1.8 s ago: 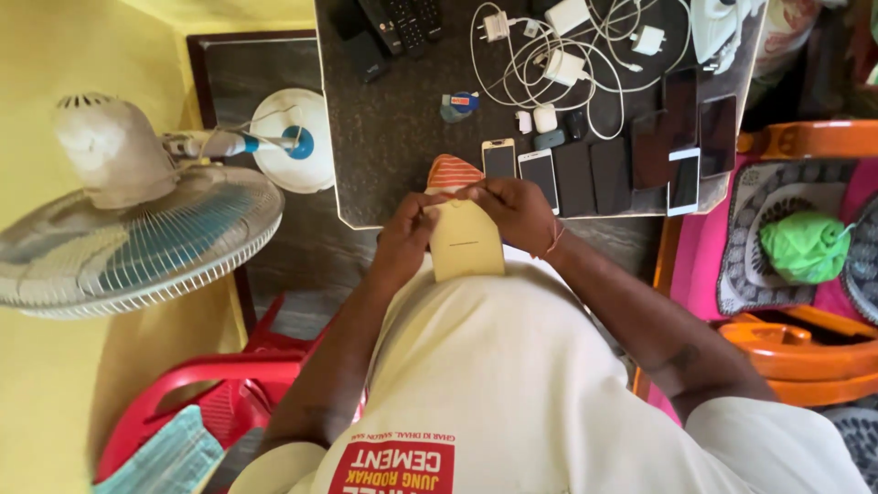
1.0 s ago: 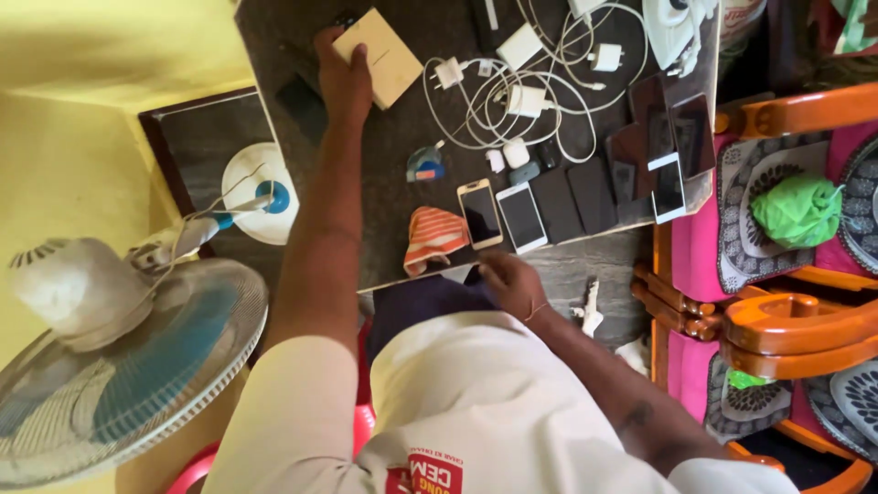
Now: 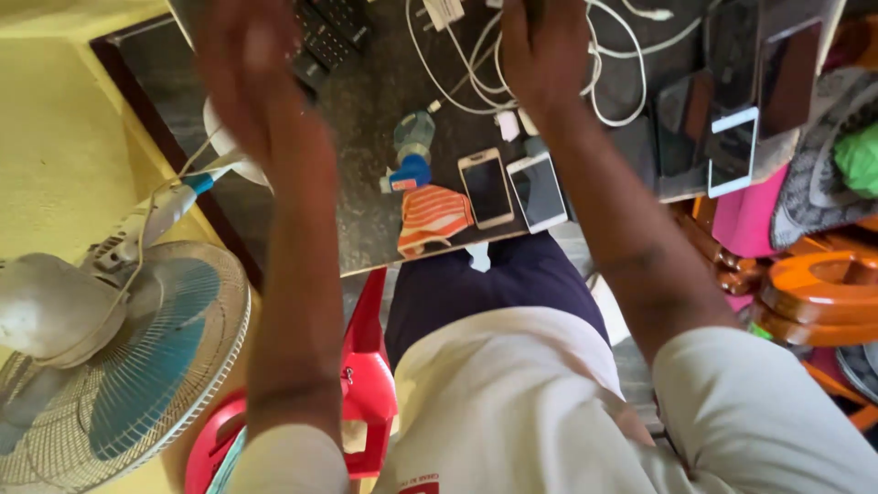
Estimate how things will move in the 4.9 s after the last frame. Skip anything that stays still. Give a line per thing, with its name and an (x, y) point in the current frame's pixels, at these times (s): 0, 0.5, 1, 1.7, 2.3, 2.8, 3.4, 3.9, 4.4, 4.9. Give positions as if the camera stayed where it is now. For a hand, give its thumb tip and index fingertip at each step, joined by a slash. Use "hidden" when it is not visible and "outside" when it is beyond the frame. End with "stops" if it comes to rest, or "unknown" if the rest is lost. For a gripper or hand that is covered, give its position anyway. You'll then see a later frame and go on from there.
black flashlight: (439, 123) (394, 253) (453, 272) (505, 320) (484, 361) (470, 372) (316, 474) (305, 398) (297, 417) (286, 441)
orange striped cloth: (434, 218) (449, 213) (466, 237) (506, 277) (494, 316) (519, 348) (419, 462) outside outside outside
left hand: (278, 52)/(282, 40) (427, 247)/(408, 240) (479, 254)/(448, 235) (521, 291)/(488, 279) (499, 326)/(465, 313) (495, 358)/(463, 335) (355, 433)/(323, 417) (312, 381)/(275, 349) (384, 451)/(345, 436) (332, 399)/(276, 385)

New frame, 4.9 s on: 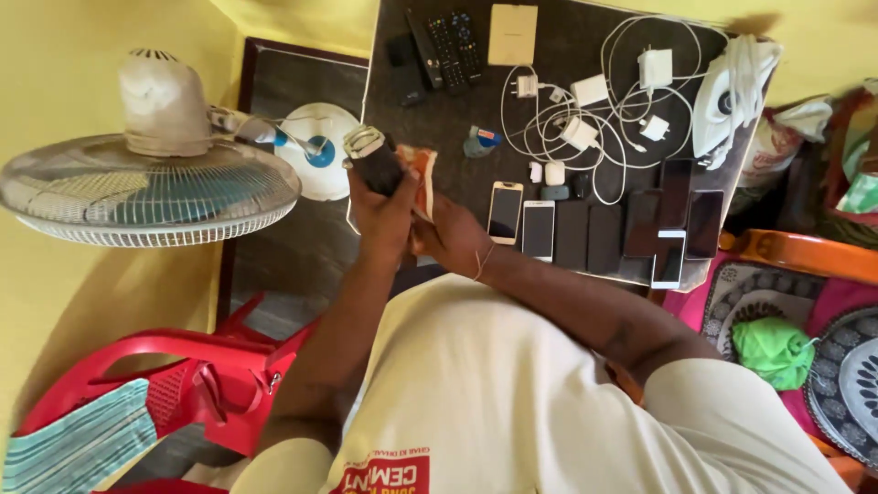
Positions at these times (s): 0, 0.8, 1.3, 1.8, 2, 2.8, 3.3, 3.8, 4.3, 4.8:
black flashlight: (383, 173) (359, 182) (381, 148) (422, 151) (414, 148) (439, 161) (440, 161) (444, 158) (458, 163) (452, 139)
orange striped cloth: (417, 181) (440, 176) stops
blue-topped spray bottle: (481, 141) (480, 144) (508, 165) (506, 193) (519, 202) (514, 203) (517, 198) (526, 195) (532, 174) (516, 205)
left hand: (414, 177)/(382, 159) (336, 159)/(359, 158) (341, 123)/(394, 133) (399, 132)/(414, 97) (434, 174)/(421, 113) (458, 171)/(444, 122) (458, 173)/(451, 126) (458, 172)/(459, 124) (446, 140)/(454, 89) (411, 105)/(442, 77)
right hand: (422, 231)/(412, 200) (469, 154)/(488, 120) (486, 161)/(483, 146) (479, 201)/(471, 180) (493, 214)/(487, 198) (480, 215)/(485, 206) (486, 215)/(488, 203) (490, 211)/(487, 201) (499, 188)/(500, 175) (496, 213)/(502, 199)

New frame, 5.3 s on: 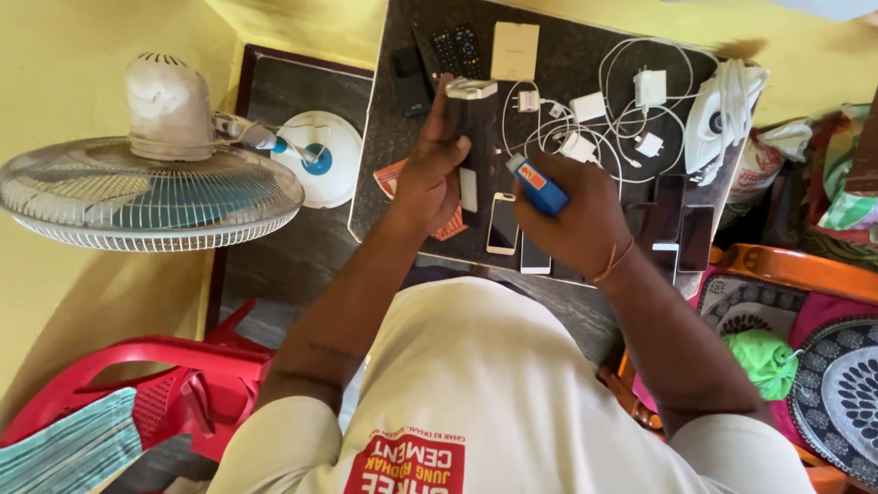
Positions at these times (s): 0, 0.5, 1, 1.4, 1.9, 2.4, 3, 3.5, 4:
black flashlight: (471, 151) (435, 144) (389, 220) (373, 205) (360, 188) (359, 176) (358, 177) (385, 145) (545, 174)
orange striped cloth: (418, 200) (418, 200) (418, 200) (418, 200) (418, 200) (418, 200) (418, 200) (453, 141) outside
blue-topped spray bottle: (539, 189) (544, 152) (505, 113) (496, 126) (486, 105) (481, 116) (480, 124) (480, 124) hidden
left hand: (466, 144)/(448, 76) (424, 124)/(437, 123) (361, 201)/(390, 206) (354, 184)/(368, 184) (343, 167)/(357, 173) (347, 153)/(359, 157) (345, 153)/(357, 157) (388, 149)/(357, 113) (550, 222)/(520, 146)
right hand: (521, 201)/(526, 190) (526, 149)/(529, 137) (482, 122)/(495, 111) (478, 150)/(500, 123) (473, 125)/(493, 118) (472, 138)/(487, 125) (460, 185)/(471, 167) (429, 241)/(418, 218) (579, 273)/(603, 246)

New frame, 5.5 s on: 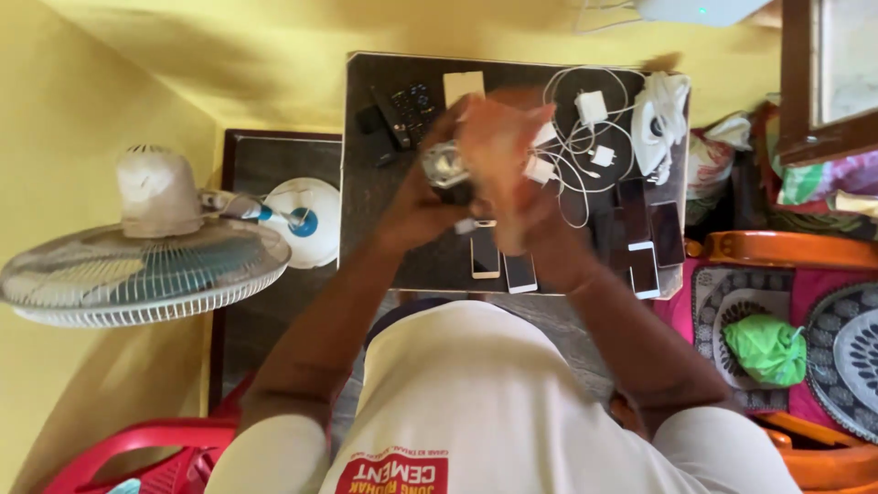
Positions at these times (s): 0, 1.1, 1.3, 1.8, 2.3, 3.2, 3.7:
black flashlight: (450, 173) (443, 196) (439, 189) (429, 173) (439, 168) (400, 149) (401, 165)
orange striped cloth: (499, 154) (466, 156) (458, 153) (540, 140) (457, 178) (431, 199) (457, 254)
left hand: (465, 185)/(460, 103) (467, 215)/(446, 138) (478, 202)/(463, 145) (445, 182)/(446, 149) (470, 202)/(445, 130) (370, 141)/(367, 97) (382, 129)/(400, 136)
right hand: (508, 199)/(507, 143) (473, 174)/(468, 150) (441, 201)/(462, 169) (579, 128)/(560, 126) (465, 207)/(459, 156) (425, 245)/(405, 204) (458, 227)/(439, 200)

